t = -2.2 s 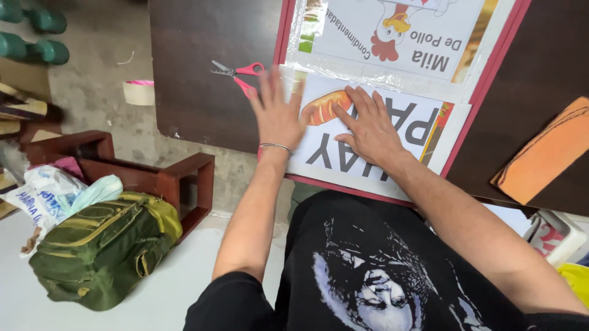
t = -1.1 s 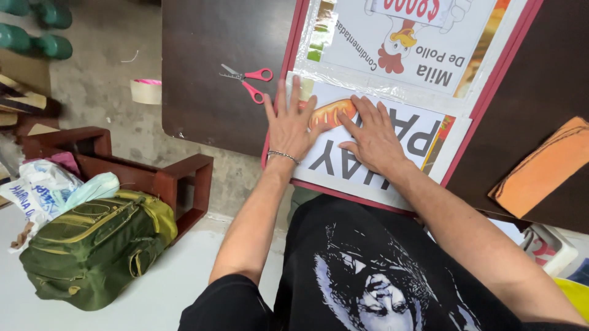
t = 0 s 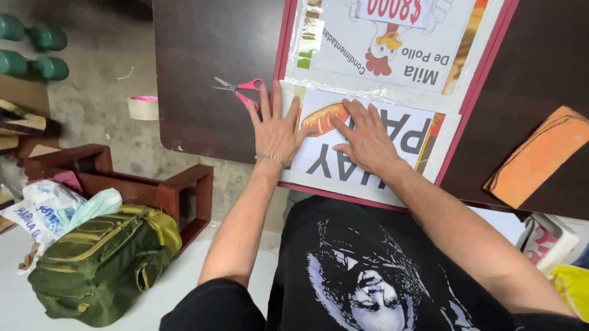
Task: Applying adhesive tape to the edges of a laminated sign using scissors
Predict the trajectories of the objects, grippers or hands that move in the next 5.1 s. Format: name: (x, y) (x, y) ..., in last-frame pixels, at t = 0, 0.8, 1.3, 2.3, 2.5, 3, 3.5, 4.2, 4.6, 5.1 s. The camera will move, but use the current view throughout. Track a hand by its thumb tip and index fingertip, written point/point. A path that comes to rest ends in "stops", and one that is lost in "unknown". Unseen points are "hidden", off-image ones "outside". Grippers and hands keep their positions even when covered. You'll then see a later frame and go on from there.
folded orange cloth: (538, 157) (538, 157) (538, 157) (538, 157) (538, 157) (538, 157) (538, 157) (538, 157) (548, 150) (370, 133)
left hand: (319, 127)/(297, 97) (315, 121)/(294, 94) (322, 125)/(299, 96) (357, 145)/(347, 104) (356, 131)/(349, 104) (313, 122)/(306, 103) (347, 138)/(336, 117) (429, 157)/(425, 130) (395, 192)/(388, 169) (395, 158)/(375, 130)
right hand: (332, 148)/(331, 116) (330, 147)/(330, 118) (331, 150)/(332, 116) (387, 153)/(408, 116) (394, 141)/(419, 111) (402, 151)/(423, 123) (423, 139)/(458, 111) (430, 139)/(462, 110) (545, 167)/(560, 142) (423, 152)/(439, 126)

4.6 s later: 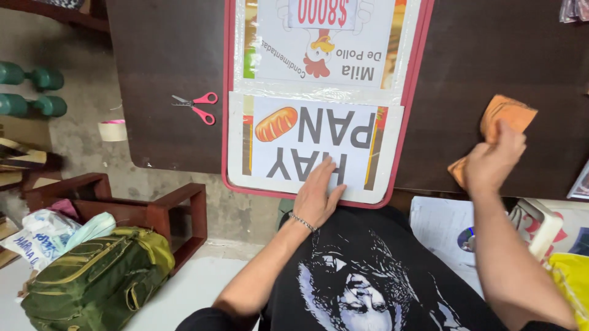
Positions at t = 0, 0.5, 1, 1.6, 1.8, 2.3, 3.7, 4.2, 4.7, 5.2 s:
folded orange cloth: (497, 131) (319, 133) (305, 125) (305, 131) (258, 121) (277, 153) (263, 133) (373, 133) (263, 136) (342, 128)
left hand: (342, 186)/(335, 164) (339, 153)/(319, 128) (304, 131)/(315, 119) (297, 131)/(302, 122) (248, 111)/(254, 102) (280, 140)/(282, 138) (280, 132)/(284, 114) (393, 134)/(405, 114) (288, 145)/(297, 132) (360, 135)/(382, 123)
right hand: (492, 148)/(500, 122) (364, 145)/(376, 118) (364, 140)/(365, 121) (364, 142)/(365, 123) (364, 141)/(366, 122) (364, 140)/(364, 121) (390, 141)/(419, 111) (391, 146)/(405, 119) stops

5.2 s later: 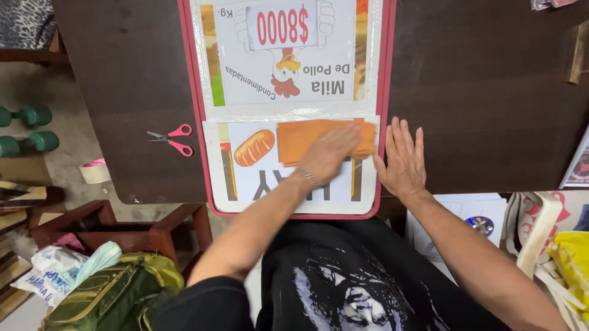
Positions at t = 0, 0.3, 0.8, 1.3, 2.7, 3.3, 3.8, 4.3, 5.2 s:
folded orange cloth: (324, 142) (333, 129) (297, 147) (335, 136) (352, 149) (259, 139) (318, 145) (214, 146) (233, 164)
left hand: (342, 148)/(362, 134) (339, 130)/(360, 114) (322, 150)/(333, 139) (357, 140)/(375, 129) (363, 156)/(382, 135) (274, 142)/(274, 124) (323, 160)/(339, 145) (202, 163)/(198, 145) (214, 164)/(217, 139)
right hand: (373, 155)/(388, 127) (372, 153)/(386, 127) (372, 154)/(388, 126) (373, 154)/(389, 126) (376, 154)/(385, 124) (372, 156)/(388, 128) (374, 156)/(389, 127) (373, 158)/(389, 128) (344, 171)/(375, 139)

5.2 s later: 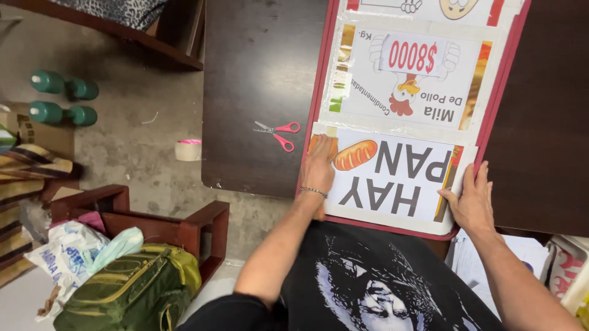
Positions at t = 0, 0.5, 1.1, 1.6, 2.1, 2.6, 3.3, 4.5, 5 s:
folded orange cloth: (320, 165) (313, 147) (318, 142) (458, 195) (521, 190) stops
left hand: (320, 160)/(330, 137) (327, 141)/(333, 143) (327, 148)/(325, 126) (404, 174)/(393, 152) (384, 155)/(390, 133) (382, 162)/(371, 137) (183, 145)/(175, 140) (250, 197)/(242, 180) (247, 184)/(248, 183)
right hand: (440, 188)/(472, 164) (439, 188)/(473, 161) (441, 190)/(473, 162) (466, 203)/(487, 211) (524, 239)/(560, 232) (478, 264)/(494, 258) (446, 252)/(449, 247) (440, 295)/(439, 276) (468, 305)/(467, 287)

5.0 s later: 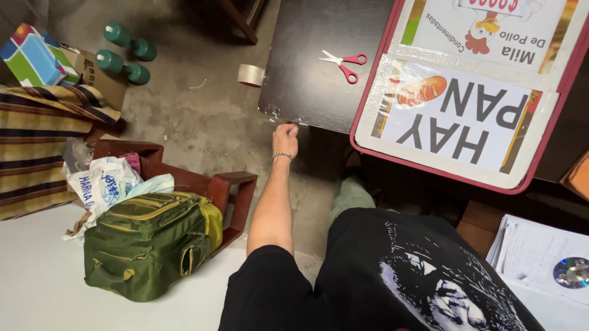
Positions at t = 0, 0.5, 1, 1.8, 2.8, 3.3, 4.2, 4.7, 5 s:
strip of clear tape: (298, 125) (299, 129) (347, 161) (451, 158) (522, 121) (479, 64) (464, 68) stops
left hand: (295, 128)/(296, 128) (299, 129)/(300, 132) (339, 155)/(338, 160) (434, 195)/(444, 121) (398, 112)/(394, 112) (389, 60)/(387, 60) (387, 62)/(379, 48) stops
right hand: (517, 292)/(516, 275) (482, 274)/(484, 259) (413, 178)/(425, 144) (493, 159)/(497, 150) outside (562, 89)/(564, 89) (527, 89)/(545, 86) (525, 88)/(544, 82) (523, 89)/(542, 81)

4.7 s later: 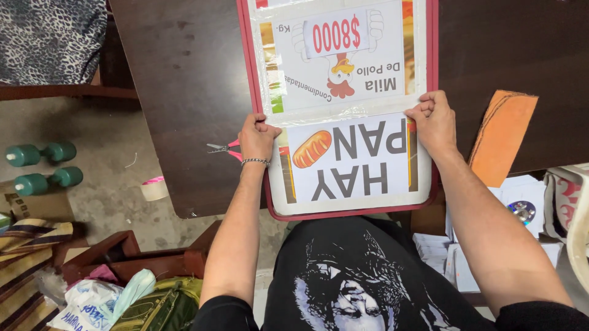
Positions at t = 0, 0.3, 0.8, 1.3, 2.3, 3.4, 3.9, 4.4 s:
left hand: (278, 132)/(264, 119) (279, 131)/(265, 118) (279, 133)/(266, 122) (279, 133)/(263, 120) (344, 151)/(343, 126) (311, 150)/(281, 118) (344, 144)/(342, 115) (341, 147)/(333, 119)
right hand: (408, 111)/(421, 101) (407, 112)/(420, 100) (406, 113)/(420, 103) (407, 112)/(419, 100) (350, 145)/(343, 126) (389, 144)/(409, 105) (351, 142)/(351, 114) (341, 147)/(349, 115)

